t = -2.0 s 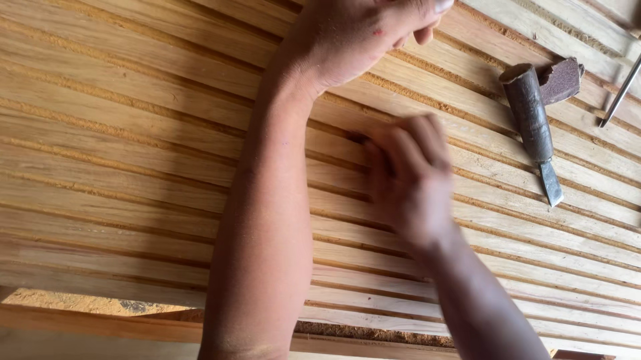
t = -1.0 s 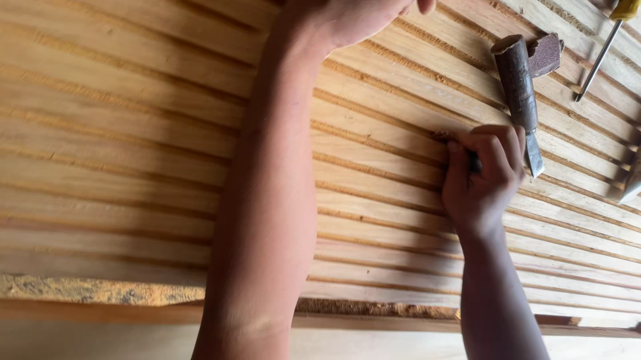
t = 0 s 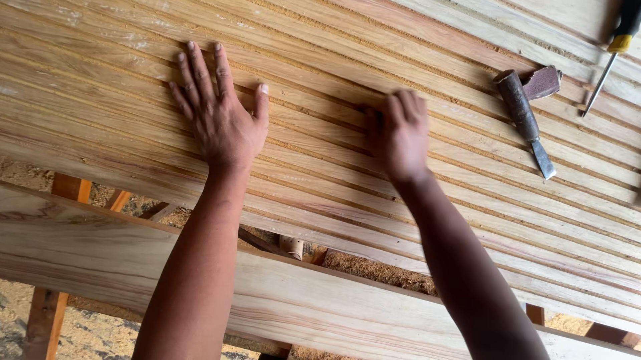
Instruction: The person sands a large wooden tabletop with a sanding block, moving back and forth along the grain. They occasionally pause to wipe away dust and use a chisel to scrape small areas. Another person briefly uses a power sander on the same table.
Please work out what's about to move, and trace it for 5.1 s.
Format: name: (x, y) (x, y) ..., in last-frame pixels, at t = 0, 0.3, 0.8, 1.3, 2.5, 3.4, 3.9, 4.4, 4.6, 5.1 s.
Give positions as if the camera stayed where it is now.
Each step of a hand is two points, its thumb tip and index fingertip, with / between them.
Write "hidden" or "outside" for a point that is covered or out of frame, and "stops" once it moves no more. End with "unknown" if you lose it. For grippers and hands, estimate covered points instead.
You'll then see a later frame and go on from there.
narrow folded sandpaper strip: (375, 113) (343, 100) (390, 104) (340, 96) (379, 109) (375, 109) (378, 107) (328, 122) (324, 136) (260, 111)
left hand: (263, 85)/(213, 45) (265, 85)/(216, 48) (287, 86)/(235, 50) (260, 80)/(210, 42) (267, 85)/(217, 53) (271, 80)/(223, 39) (265, 81)/(224, 40) (256, 81)/(218, 39) (253, 78)/(217, 37) (193, 100)/(139, 66)
right hand: (367, 109)/(379, 104) (340, 99)/(348, 92) (385, 99)/(392, 105) (333, 93)/(338, 91) (378, 106)/(388, 113) (370, 102)/(376, 106) (371, 99)/(381, 107) (320, 113)/(329, 117) (318, 132)/(327, 134) (256, 106)/(263, 107)

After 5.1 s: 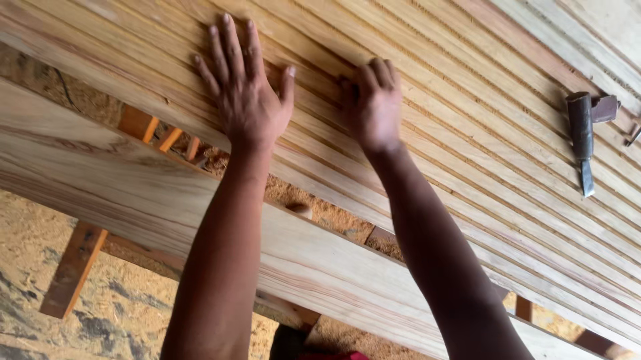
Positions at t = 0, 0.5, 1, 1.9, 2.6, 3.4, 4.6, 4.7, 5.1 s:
narrow folded sandpaper strip: (352, 86) (338, 81) (326, 72) (376, 107) (452, 134) (502, 162) (478, 189) (475, 190) (396, 141)
left hand: (289, 63)/(244, 18) (289, 67)/(247, 23) (290, 69)/(247, 23) (289, 64)/(243, 19) (290, 53)/(245, 13) (279, 63)/(243, 14) (285, 55)/(248, 8) (290, 50)/(246, 11) (288, 45)/(241, 6)
right hand: (348, 80)/(358, 82) (339, 80)/(350, 85) (325, 73)/(336, 77) (374, 105)/(380, 108) (447, 132)/(454, 132) (492, 149)/(498, 153) (477, 186)/(481, 188) (473, 184)/(479, 187) (387, 138)/(395, 138)

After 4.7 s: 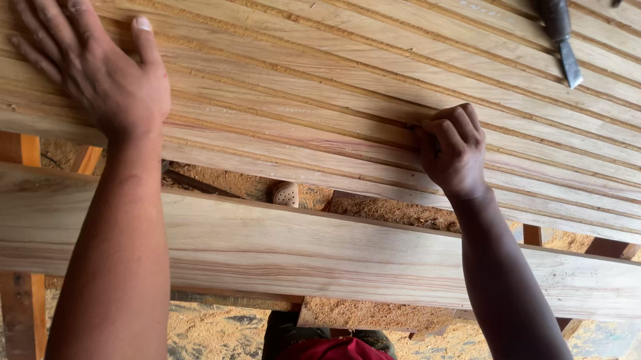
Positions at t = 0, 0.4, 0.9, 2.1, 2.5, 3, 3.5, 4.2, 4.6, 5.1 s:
narrow folded sandpaper strip: (425, 132) (312, 98) (299, 95) outside outside outside outside outside outside outside
left hand: (141, 10)/outside (127, 4)/outside (131, 14)/outside (134, 16)/outside (137, 14)/outside (152, 13)/outside (174, 81)/(144, 78) (191, 44)/(123, 19) (190, 37)/outside (177, 29)/outside
right hand: (422, 125)/(427, 127) (302, 96)/(308, 95) (303, 85)/(305, 86) outside outside outside outside outside outside outside

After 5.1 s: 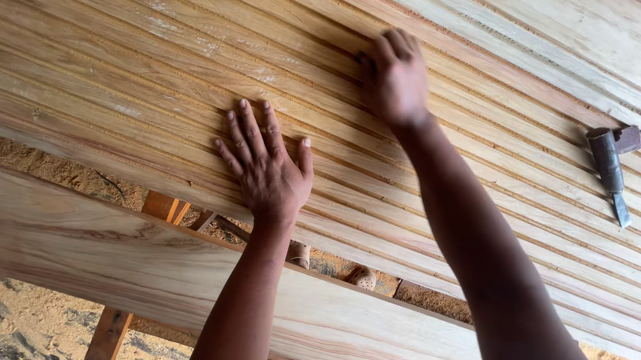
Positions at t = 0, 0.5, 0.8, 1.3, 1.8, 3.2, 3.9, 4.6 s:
narrow folded sandpaper strip: (368, 62) (300, 27) (384, 74) (465, 109) (492, 125) (410, 91) (496, 124) (469, 116)
left hand: (305, 141)/(261, 104) (305, 139)/(261, 103) (302, 139)/(258, 103) (304, 143)/(259, 110) (303, 145)/(259, 113) (299, 148)/(258, 117) (346, 146)/(306, 107) (410, 143)/(385, 88)
right hand: (364, 57)/(371, 60) (303, 30)/(311, 27) (366, 62)/(375, 68) (447, 93)/(455, 99) (482, 104)/(486, 117) (411, 93)/(412, 83) (504, 136)/(517, 118) (466, 120)/(476, 125)

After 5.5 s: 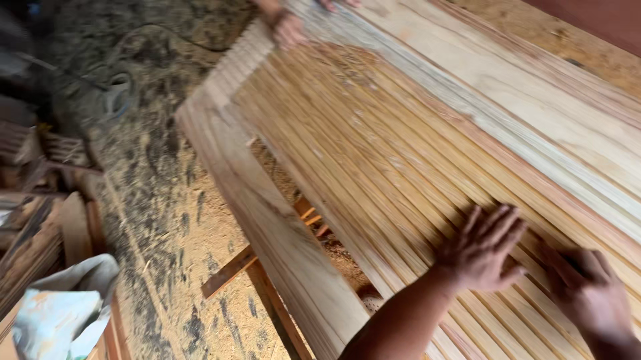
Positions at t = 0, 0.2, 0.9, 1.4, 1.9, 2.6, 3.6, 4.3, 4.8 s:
narrow folded sandpaper strip: (557, 254) (531, 235) (569, 265) (572, 273) (558, 247) (546, 208) (555, 207) (556, 199) (545, 205)
left hand: (522, 272)/(518, 217) (516, 272)/(510, 218) (515, 254)/(500, 203) (504, 251)/(502, 210) (505, 252)/(496, 217) (503, 244)/(496, 220) (502, 246)/(513, 212) (509, 247)/(518, 213) (516, 249)/(537, 219)
right hand: (540, 259)/(537, 241) (526, 246)/(522, 233) (552, 264)/(553, 253) (551, 265)/(555, 255) (537, 252)/(542, 240) (543, 206)/(537, 196) (553, 202)/(563, 204) (548, 204)/(577, 186) (572, 280)/(635, 280)

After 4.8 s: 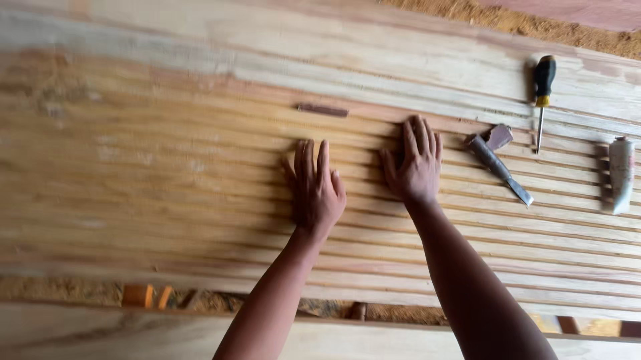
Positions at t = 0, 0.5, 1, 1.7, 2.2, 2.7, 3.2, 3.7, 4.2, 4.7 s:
narrow folded sandpaper strip: (322, 110) (351, 123) (369, 118) (365, 110) (350, 111) (395, 123) (388, 127) (383, 122) (398, 122) (387, 122)
left hand: (337, 157)/(326, 125) (349, 128)/(345, 122) (369, 113)/(366, 117) (364, 110)/(364, 115) (356, 110)/(351, 117) (396, 119)/(394, 122) (391, 124)/(390, 127) (384, 119)/(380, 125) (395, 117)/(394, 120) (394, 116)/(393, 119)
right hand: (385, 143)/(409, 112) (392, 151)/(418, 121) (395, 149)/(419, 122) (410, 141)/(420, 133) (411, 143)/(421, 135) (405, 148)/(415, 137) (406, 149)/(418, 139) (406, 150)/(418, 138) (412, 146)/(419, 139) (414, 146)/(421, 141)

